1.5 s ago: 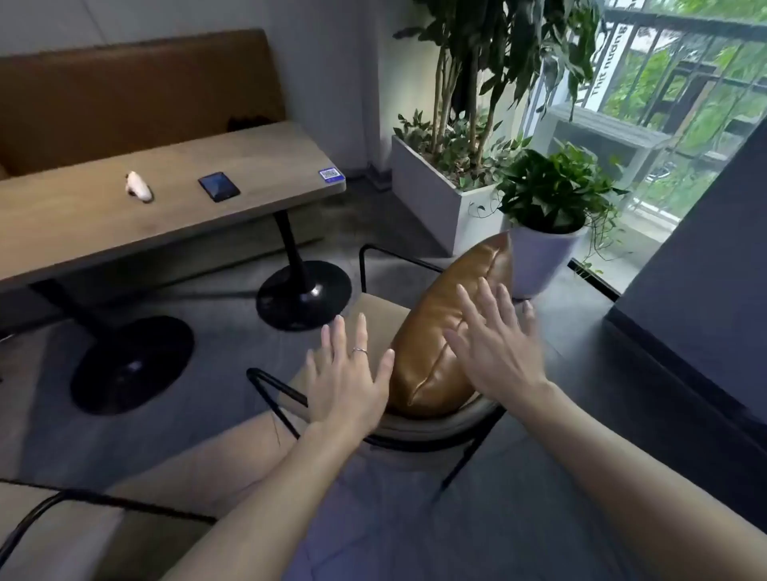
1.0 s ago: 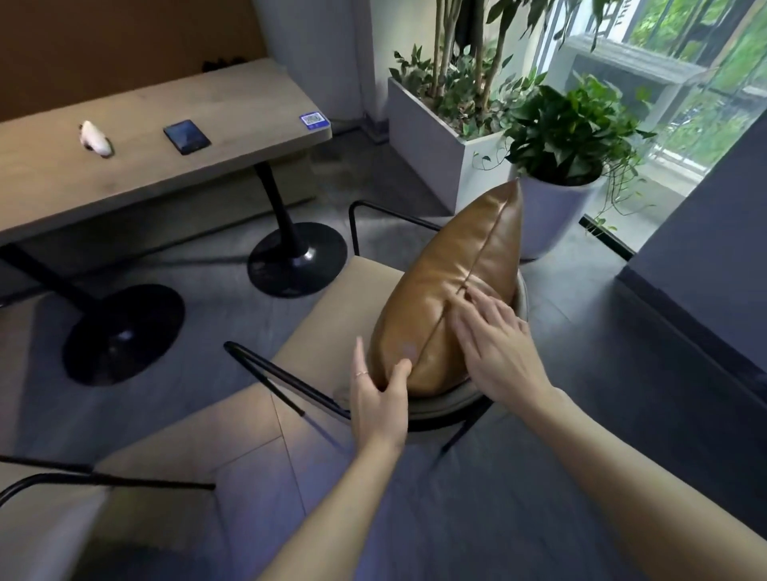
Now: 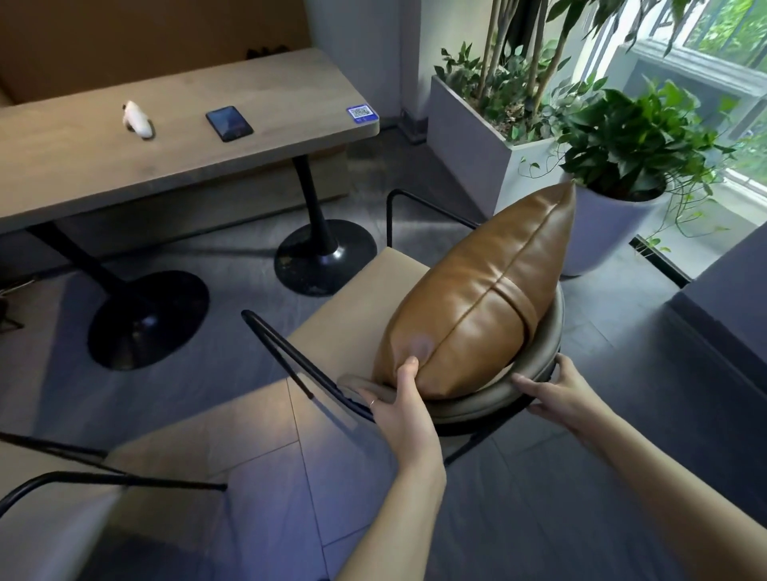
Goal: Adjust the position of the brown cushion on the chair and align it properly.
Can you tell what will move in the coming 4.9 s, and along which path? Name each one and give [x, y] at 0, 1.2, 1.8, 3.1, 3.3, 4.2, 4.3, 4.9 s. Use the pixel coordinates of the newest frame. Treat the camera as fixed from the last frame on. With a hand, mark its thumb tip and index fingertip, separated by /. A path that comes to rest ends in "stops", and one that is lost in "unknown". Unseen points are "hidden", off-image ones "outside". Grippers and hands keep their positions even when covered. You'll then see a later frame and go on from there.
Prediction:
brown leather cushion: [479, 294] [372, 234] [327, 211] [310, 201] [304, 199] [318, 181] [315, 173] [366, 198]
beige chair with black frame: [413, 353] [350, 285] [324, 264] [339, 249] [334, 248] [336, 242] [331, 240] [353, 261]
left hand: [411, 355]/[374, 371] [281, 253]/[277, 263] [232, 212]/[210, 223] [365, 277]/[359, 193] [356, 274]/[351, 190] [330, 201]/[318, 184] [292, 192]/[279, 177] unknown
right hand: [507, 375]/[528, 360] [368, 294]/[418, 295] [319, 266]/[374, 276] [383, 227]/[406, 223] [377, 226]/[397, 225] [357, 233]/[365, 231] [321, 214]/[332, 217] unknown

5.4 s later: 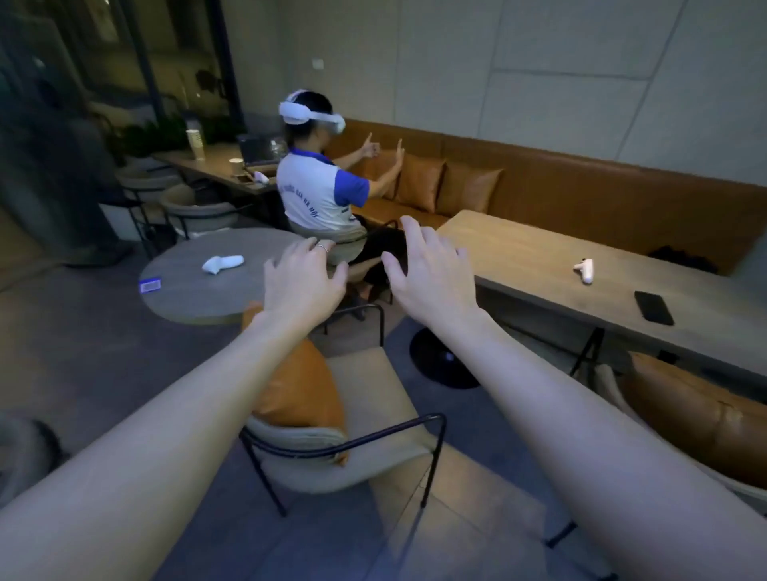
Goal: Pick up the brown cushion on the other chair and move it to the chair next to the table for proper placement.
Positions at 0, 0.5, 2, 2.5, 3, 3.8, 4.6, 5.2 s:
brown leather cushion: [297, 386] [276, 366] [302, 364] [353, 351] [387, 338] [386, 334] [411, 337] [425, 328]
beige chair with black frame: [348, 419] [348, 419] [366, 417] [396, 409] [416, 401] [410, 410] [425, 409] [437, 401]
left hand: [337, 265]/[324, 250] [264, 339]/[244, 332] [301, 356]/[254, 368] [355, 345]/[307, 369] [391, 332]/[361, 360] [363, 291]/[347, 311] [380, 302]/[369, 318] [390, 299]/[380, 312]
right hand: [381, 256]/[400, 224] [305, 359]/[330, 352] [350, 416]/[360, 424] [408, 386]/[422, 395] [443, 374]/[461, 361] [418, 337]/[444, 361] [444, 337]/[459, 353] [454, 327]/[472, 345]

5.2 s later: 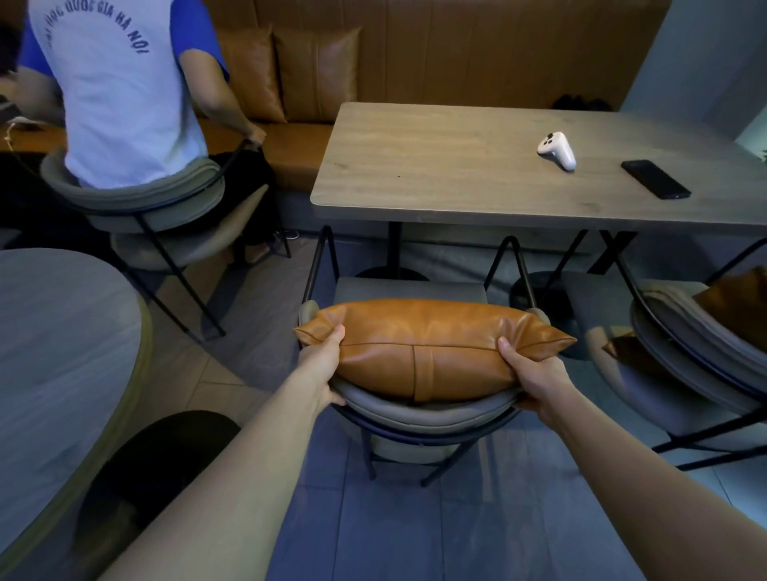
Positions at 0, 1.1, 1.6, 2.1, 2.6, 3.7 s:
brown leather cushion: [431, 347] [425, 336] [435, 346] [427, 343] [419, 335] [419, 335]
beige chair with black frame: [422, 386] [388, 376] [397, 374] [388, 378] [384, 369] [385, 372]
left hand: [343, 323]/[326, 345] [319, 308]/[322, 335] [323, 333]/[313, 340] [319, 333]/[304, 334] [312, 311]/[309, 316] [304, 315]/[303, 311]
right hand: [496, 335]/[519, 343] [338, 394]/[301, 327] [353, 429]/[311, 348] [352, 429]/[310, 345] [333, 399]/[298, 327] [327, 381]/[295, 322]

